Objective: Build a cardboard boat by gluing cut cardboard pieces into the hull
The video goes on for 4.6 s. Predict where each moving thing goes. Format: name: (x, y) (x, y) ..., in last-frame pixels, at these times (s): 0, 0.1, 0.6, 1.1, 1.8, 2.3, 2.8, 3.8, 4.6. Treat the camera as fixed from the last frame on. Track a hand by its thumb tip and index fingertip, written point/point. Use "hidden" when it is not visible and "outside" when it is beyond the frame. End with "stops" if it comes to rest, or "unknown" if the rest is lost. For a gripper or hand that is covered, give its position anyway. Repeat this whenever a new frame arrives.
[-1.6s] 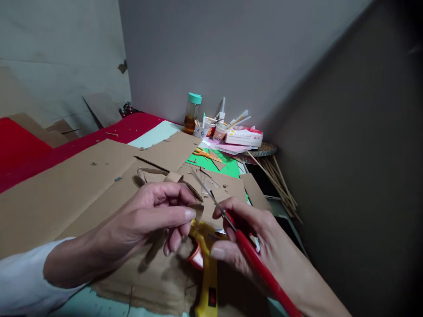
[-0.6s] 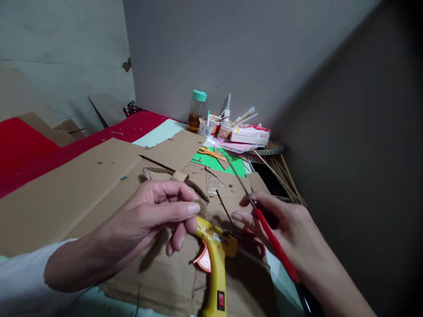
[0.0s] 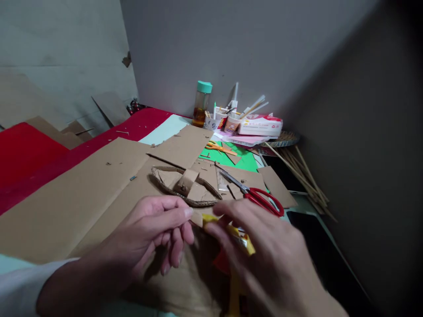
small cardboard piece: (197, 217) (195, 218) (182, 206) (191, 197) (193, 193) (193, 193) (193, 194) (199, 189) (204, 184)
left hand: (202, 207)/(190, 232) (201, 209)/(191, 234) (181, 194)/(171, 216) (187, 189)/(184, 178) (191, 191)/(189, 186) (189, 193)/(188, 188) (189, 191)/(188, 187) (188, 192)/(191, 181) (196, 186)/(191, 180)
right hand: (215, 223)/(211, 218) (198, 228)/(200, 233) (182, 214)/(192, 213) (187, 198)/(198, 202) (189, 193)/(200, 198) (191, 197)/(197, 200) (198, 197)/(197, 202) (207, 190)/(203, 194) (210, 184)/(211, 183)

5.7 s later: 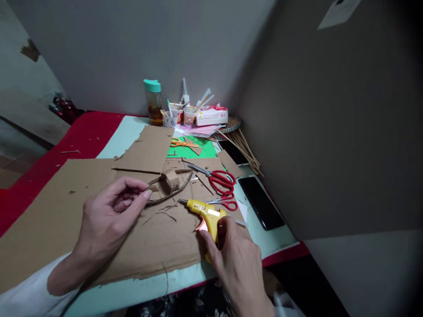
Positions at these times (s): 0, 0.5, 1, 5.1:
small cardboard piece: (152, 188) (161, 175) (174, 180) (179, 178)
yellow hot glue gun: (211, 220) (251, 223) (247, 192) (250, 195)
left hand: (152, 190)/(147, 192) (161, 175)/(156, 176) (171, 174)/(175, 175) (171, 179)/(180, 180)
right hand: (205, 227)/(218, 232) (249, 233)/(249, 221) (240, 201)/(228, 204) (233, 214)/(226, 200)

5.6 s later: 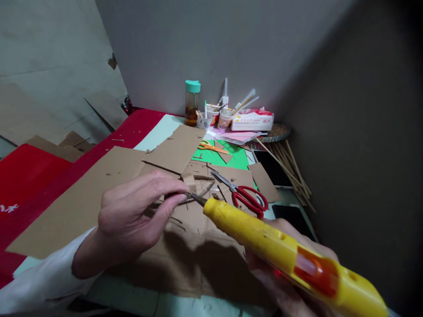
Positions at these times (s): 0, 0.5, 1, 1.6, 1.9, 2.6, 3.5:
small cardboard piece: (190, 191) (180, 186) (166, 173) (166, 197) (194, 237) (206, 219) (206, 218)
yellow hot glue gun: (277, 233) (271, 222) (245, 240) (237, 246) (232, 238) stops
left hand: (182, 193)/(190, 196) (169, 185)/(175, 187) (164, 172)/(162, 173) (168, 202)/(162, 201) (199, 238)/(180, 243) (188, 196)/(186, 199) (192, 190)/(189, 195)

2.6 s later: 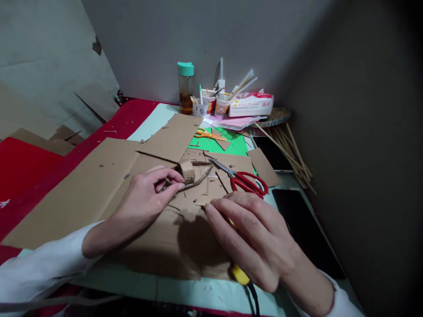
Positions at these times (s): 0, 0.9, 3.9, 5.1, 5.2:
small cardboard piece: (202, 202) (202, 201) (204, 196) (207, 194) (207, 194)
cardboard boat hull: (188, 175) (192, 176) (205, 187) stops
left hand: (184, 182)/(182, 185) (188, 176)/(186, 182) (192, 193)/(198, 199) (196, 191)/(203, 199) (196, 192)/(203, 198)
right hand: (222, 236)/(205, 220) (229, 231)/(205, 211) (224, 221)/(209, 207) (225, 208)/(206, 200) (226, 206)/(206, 201)

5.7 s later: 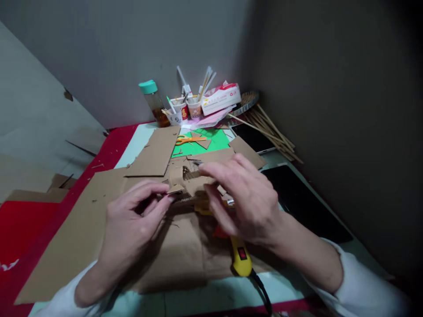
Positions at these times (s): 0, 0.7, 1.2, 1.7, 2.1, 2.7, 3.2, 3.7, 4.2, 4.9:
small cardboard piece: (175, 188) (166, 189) (178, 195) (176, 201) (175, 201) (174, 203) (180, 196) (185, 219) (177, 203) (180, 206)
cardboard boat hull: (185, 185) (186, 177) (192, 176) (188, 182) (186, 184) (186, 185) (189, 182) (177, 221) (164, 210) (168, 212)
left hand: (170, 195)/(172, 195) (162, 190)/(163, 193) (172, 197)/(167, 180) (181, 202)/(171, 194) (182, 201)/(172, 194) (181, 203)/(172, 199) (161, 188)/(167, 181) (169, 213)/(180, 196) (165, 207)/(167, 195) (171, 213)/(172, 198)
right hand: (211, 186)/(197, 172) (205, 172)/(203, 164) (219, 178)/(216, 167) (213, 180)/(209, 172) (212, 182)/(209, 174) (211, 182)/(208, 173) (216, 176)/(214, 169) (198, 177)/(195, 183) (190, 177)/(199, 193) (183, 209)/(197, 227)

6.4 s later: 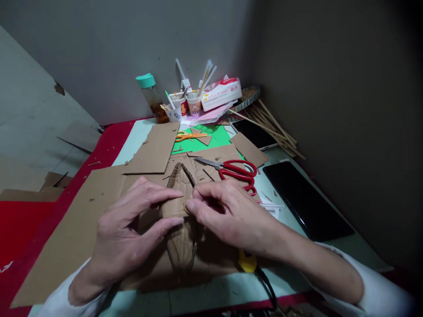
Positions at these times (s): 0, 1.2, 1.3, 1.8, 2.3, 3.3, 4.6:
small cardboard piece: (188, 204) (187, 205) (185, 203) (147, 197) (157, 215) (154, 170) (154, 167)
cardboard boat hull: (180, 214) (179, 215) (177, 215) (149, 222) (166, 222) (175, 170) (175, 165)
left hand: (179, 214)/(182, 198) (178, 211)/(183, 196) (175, 208)/(179, 194) (144, 202)/(149, 186) (157, 213)/(159, 204) (117, 189)/(104, 189) (138, 177)/(158, 188)
right hand: (190, 203)/(208, 220) (187, 200)/(208, 219) (187, 190)/(213, 214) (201, 168)/(214, 188) (192, 179)/(186, 161) (200, 185)/(209, 170) (198, 195)/(205, 176)

